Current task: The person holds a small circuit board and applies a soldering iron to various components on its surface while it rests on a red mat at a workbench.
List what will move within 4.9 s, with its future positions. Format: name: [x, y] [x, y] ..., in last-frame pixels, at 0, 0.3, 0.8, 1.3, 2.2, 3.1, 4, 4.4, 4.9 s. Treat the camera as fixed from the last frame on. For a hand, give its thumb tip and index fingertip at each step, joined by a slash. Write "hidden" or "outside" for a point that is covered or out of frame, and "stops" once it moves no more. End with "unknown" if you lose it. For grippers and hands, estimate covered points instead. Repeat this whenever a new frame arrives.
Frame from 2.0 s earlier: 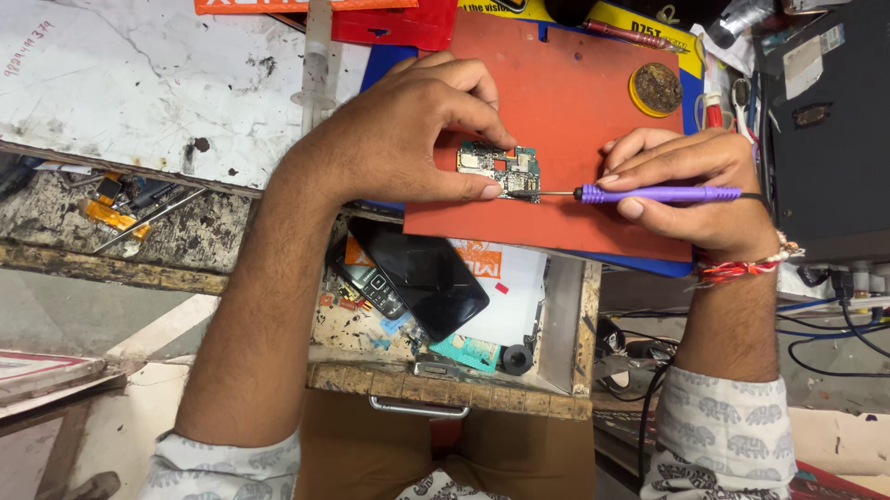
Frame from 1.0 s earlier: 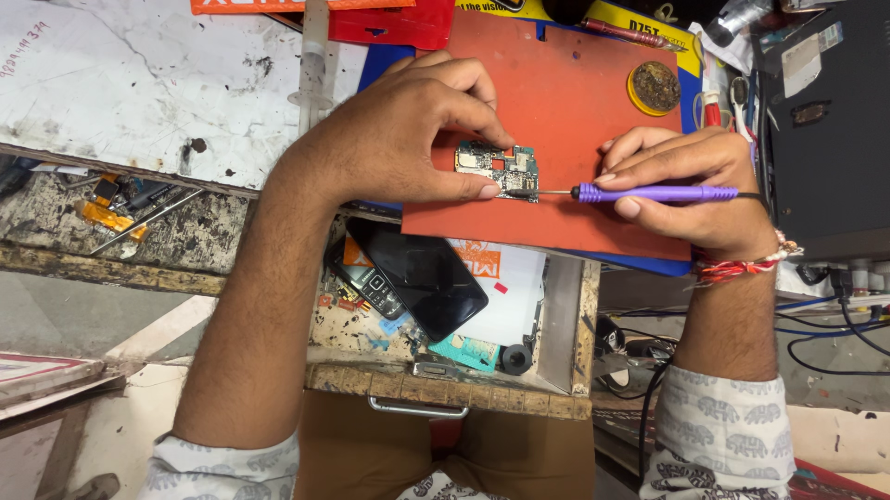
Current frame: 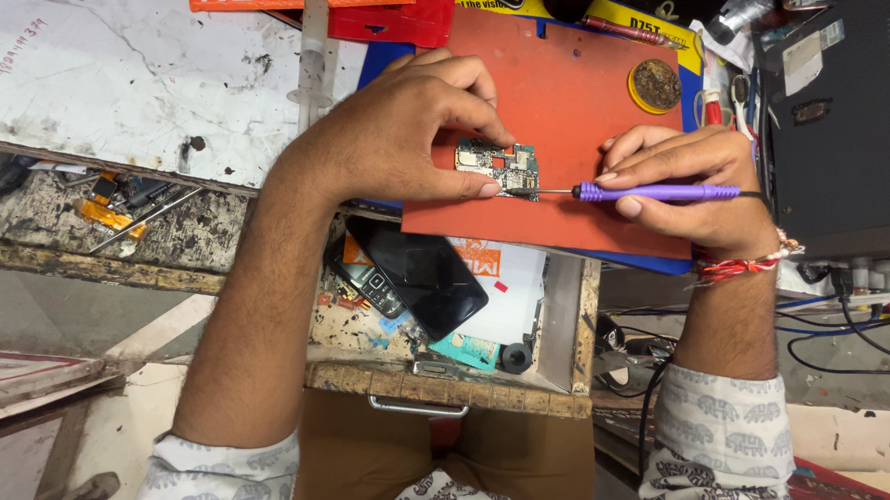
small green circuit board: [498, 169] [501, 168] [528, 198] [546, 195] [487, 147] [484, 146] [480, 145] [478, 152] [473, 163]
purple soldering iron: [631, 193] [635, 190] [661, 226] [686, 222] [632, 162] [647, 171] [633, 181] [640, 175] [629, 176]
left hand: [480, 196]/[493, 147] [480, 194]/[492, 146] [508, 225]/[526, 173] [528, 206]/[553, 175] [458, 177]/[493, 122] [461, 177]/[480, 123] [458, 179]/[478, 126] [448, 197]/[495, 108] [467, 238]/[462, 119]
right hand: [617, 210]/[614, 184] [620, 208]/[616, 182] [648, 244]/[636, 218] [665, 228]/[655, 201] [615, 179]/[607, 150] [631, 183]/[620, 159] [621, 193]/[617, 176] [634, 180]/[623, 163] [624, 179]/[615, 161]

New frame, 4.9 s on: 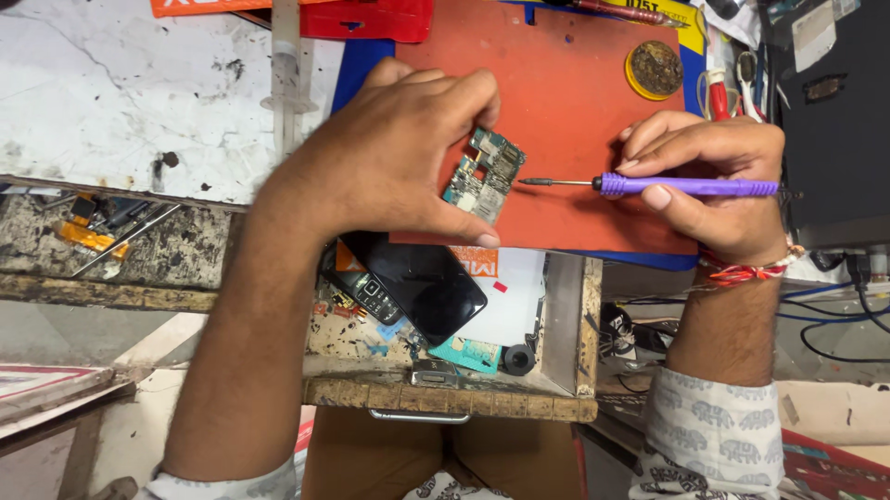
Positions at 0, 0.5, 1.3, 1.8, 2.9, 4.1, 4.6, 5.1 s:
left hand: [479, 253]/[472, 129] [487, 265]/[475, 135] [491, 264]/[474, 143] [488, 246]/[481, 142] stops
right hand: [645, 189]/[635, 169] [637, 196]/[633, 171] [635, 195]/[633, 173] [636, 196]/[633, 173] [638, 198]/[634, 173] [639, 187]/[638, 170] [642, 171]/[638, 160] [643, 174]/[643, 160]

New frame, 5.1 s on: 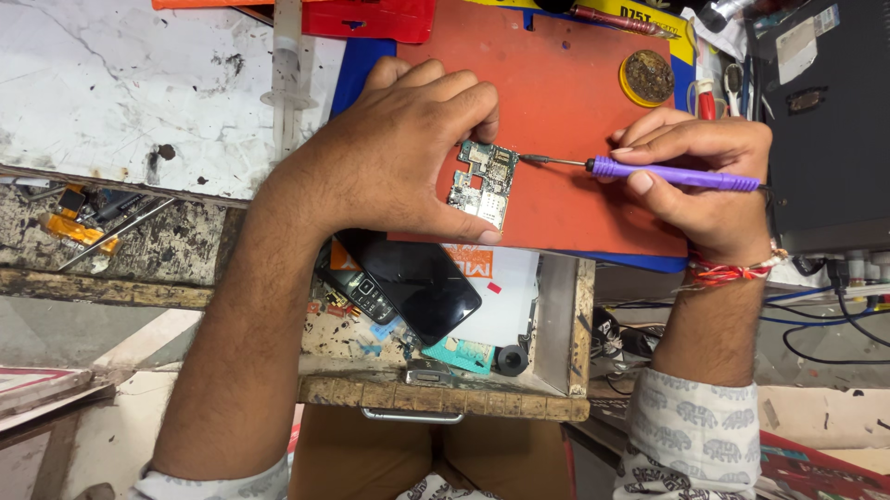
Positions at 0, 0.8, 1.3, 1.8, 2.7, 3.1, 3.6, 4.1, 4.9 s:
purple soldering iron: [642, 172] [641, 173] [639, 174] [639, 177] [637, 182] [635, 183] [636, 191] stops
right hand: [629, 176]/[629, 164] [629, 176]/[626, 164] [627, 180]/[623, 169] [629, 182]/[625, 171] [626, 186]/[624, 174] [623, 190]/[621, 178] [622, 198]/[622, 183] [625, 197]/[623, 176] [626, 197]/[624, 176]

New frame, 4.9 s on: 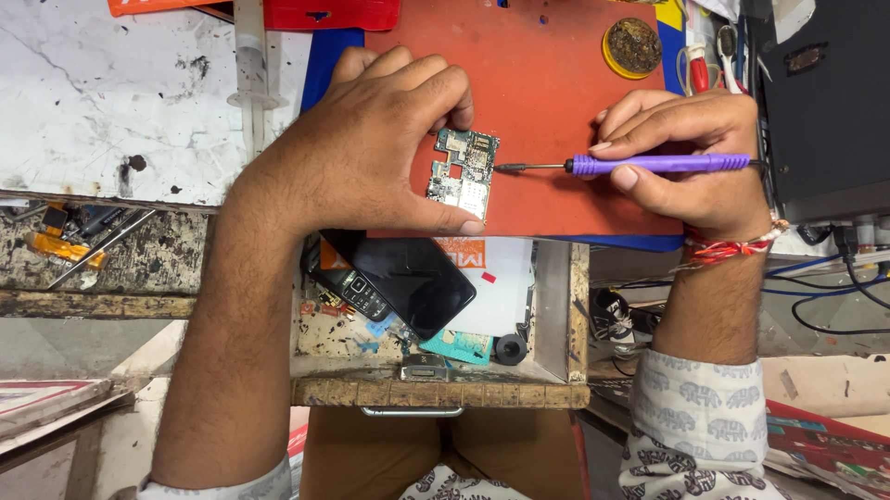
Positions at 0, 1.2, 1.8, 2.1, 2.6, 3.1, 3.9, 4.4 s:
purple soldering iron: [624, 165] [622, 167] [628, 145] [627, 146] [628, 147] [627, 147] [616, 147] [617, 147]
right hand: [612, 173]/[609, 150] [611, 174]/[608, 151] [616, 147]/[610, 130] [614, 148]/[608, 130] [615, 149]/[608, 131] [614, 148]/[608, 130] [607, 153]/[603, 138] [610, 154]/[604, 133]

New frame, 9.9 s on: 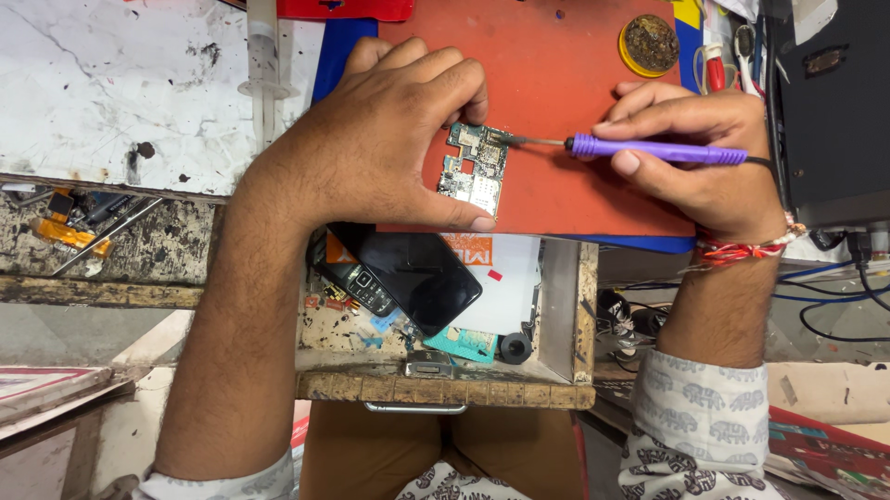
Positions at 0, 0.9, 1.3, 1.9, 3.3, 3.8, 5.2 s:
purple soldering iron: [622, 149] [625, 149] [628, 151] [631, 151] [617, 161] [615, 162] [642, 160]
left hand: [476, 240]/[463, 130] [478, 240]/[462, 132] [476, 242]/[462, 132] [476, 242]/[462, 132] [477, 238]/[462, 131] [478, 240]/[462, 131] [481, 221]/[472, 129]
right hand: [612, 162]/[609, 140] [619, 157]/[612, 130] [618, 155]/[611, 134] [621, 155]/[615, 133] [601, 187]/[600, 153] [599, 186]/[597, 147] [635, 167]/[627, 143]

